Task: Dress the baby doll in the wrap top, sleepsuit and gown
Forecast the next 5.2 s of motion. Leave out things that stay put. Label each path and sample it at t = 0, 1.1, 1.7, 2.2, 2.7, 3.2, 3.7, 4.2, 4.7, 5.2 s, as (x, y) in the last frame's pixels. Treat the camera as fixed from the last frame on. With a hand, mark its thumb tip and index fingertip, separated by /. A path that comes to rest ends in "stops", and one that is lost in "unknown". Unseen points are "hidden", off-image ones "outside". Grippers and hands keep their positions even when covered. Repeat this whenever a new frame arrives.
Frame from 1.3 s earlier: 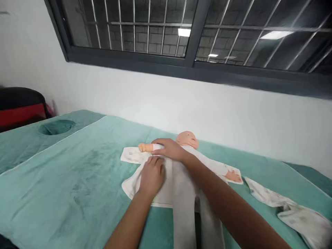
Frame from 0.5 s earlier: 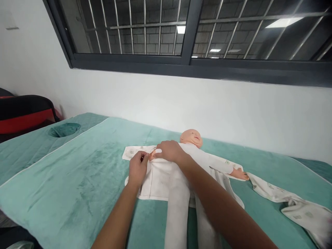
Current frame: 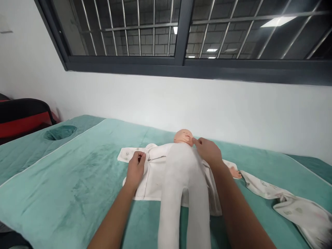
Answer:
baby doll: (183, 167) (182, 173) (180, 170) (180, 173) (170, 158) (163, 159) (165, 176) stops
white printed wrap top: (156, 176) (168, 176) (158, 172) (189, 179) (191, 181) (196, 180) (184, 165) (177, 166) (174, 165) (168, 165)
left hand: (145, 155)/(145, 158) (161, 158)/(163, 159) (127, 155)/(132, 149) (164, 150)/(170, 143) (199, 156)/(202, 154) (196, 157)/(198, 152) (187, 143)/(189, 143) (182, 153)/(184, 147) (176, 146)/(183, 144) (146, 173)/(146, 172)
right hand: (193, 140)/(196, 149) (180, 144)/(177, 148) (180, 144)/(177, 150) (216, 157)/(217, 168) (210, 162)/(211, 164) (227, 153)/(222, 153) (201, 176)/(192, 156) (188, 179)/(180, 175) (194, 207)/(179, 199) (218, 243)/(206, 233)

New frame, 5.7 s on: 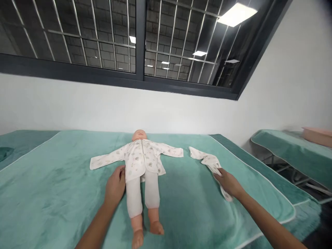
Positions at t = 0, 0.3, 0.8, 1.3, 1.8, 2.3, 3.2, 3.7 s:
white printed baby pants: (213, 166) (163, 168) (150, 167) (153, 186) (188, 235) (166, 196) (155, 189) (152, 190)
left hand: (124, 170)/(127, 168) (151, 180)/(152, 167) (134, 147)/(137, 146) (141, 135)/(141, 130) (186, 163)/(171, 145) (163, 163)/(165, 152) (153, 160)/(154, 156) (148, 151)/(147, 150)
right hand: (215, 173)/(215, 172) (170, 157)/(164, 156) (163, 167)/(163, 146) (183, 165)/(191, 175) (175, 126)/(180, 136) (167, 142)/(166, 149) (165, 148)/(166, 147) (156, 171)/(149, 156)

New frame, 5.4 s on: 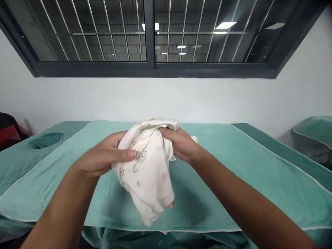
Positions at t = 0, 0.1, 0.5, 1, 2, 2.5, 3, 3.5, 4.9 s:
white printed baby pants: (148, 166) (144, 170) (154, 213) (162, 217) (156, 180) (151, 177) (152, 176) (149, 178) (154, 199)
left hand: (139, 152)/(148, 138) (130, 151)/(139, 138) (158, 186)/(161, 183) (168, 196)/(171, 186) (162, 155)/(162, 156) (143, 154)/(147, 154) (152, 151)/(153, 154) (150, 151)/(152, 148) (142, 190)/(140, 187)

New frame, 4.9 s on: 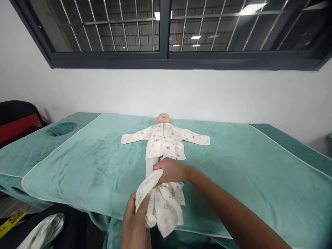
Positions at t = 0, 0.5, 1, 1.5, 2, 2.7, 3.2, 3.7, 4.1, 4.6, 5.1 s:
white printed baby pants: (162, 199) (159, 209) (159, 202) (155, 187) (157, 185) (157, 182) (157, 182) (159, 180) stops
right hand: (156, 187)/(160, 181) (155, 191)/(160, 188) unknown

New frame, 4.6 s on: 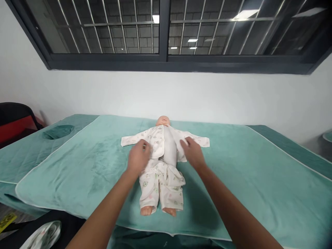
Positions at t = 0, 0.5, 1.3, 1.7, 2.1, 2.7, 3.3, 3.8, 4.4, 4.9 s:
baby doll: (165, 154) (165, 154) (165, 154) (165, 154) (165, 154) (165, 154) (165, 154) (165, 154) (165, 154) (161, 127)
white printed baby pants: (161, 185) (161, 185) (161, 186) (161, 181) (161, 174) (162, 175) (165, 174) (164, 176) (164, 171) (164, 167)
left hand: (147, 146)/(148, 148) (158, 159)/(158, 147) (148, 159)/(151, 159) (152, 164)/(152, 164) (149, 142)/(149, 143) (152, 146)/(153, 145) (163, 141)/(160, 145) (151, 148)/(148, 151) (153, 138)/(151, 142) (153, 135)/(153, 139)
right hand: (183, 142)/(183, 146) (179, 159)/(178, 160) (173, 177)/(178, 178) (173, 153)/(173, 156) (175, 142)/(179, 146) (176, 143)/(177, 147) (180, 142)/(181, 147) (177, 147)/(181, 152) (178, 146)/(178, 146) (174, 139)/(173, 135)

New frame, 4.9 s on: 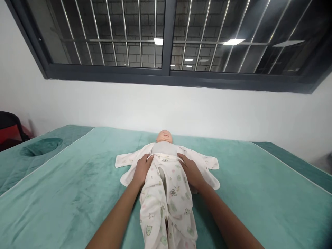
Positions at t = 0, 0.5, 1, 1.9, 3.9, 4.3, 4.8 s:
baby doll: (164, 149) (165, 144) stops
white printed baby pants: (166, 199) (167, 187) (170, 183) (171, 186) (167, 184) (165, 185) (164, 183)
left hand: (153, 155)/(153, 160) (155, 150)/(152, 159) (155, 155)/(156, 159) (155, 160)/(158, 164) (156, 154)/(159, 156) (151, 155)/(151, 152) (152, 147)/(153, 149)
right hand: (178, 160)/(175, 155) (177, 151)/(180, 153) (179, 154)/(174, 154) (181, 159)/(182, 159) (179, 161)/(177, 159) (180, 159)/(178, 152) (181, 157)/(176, 148)

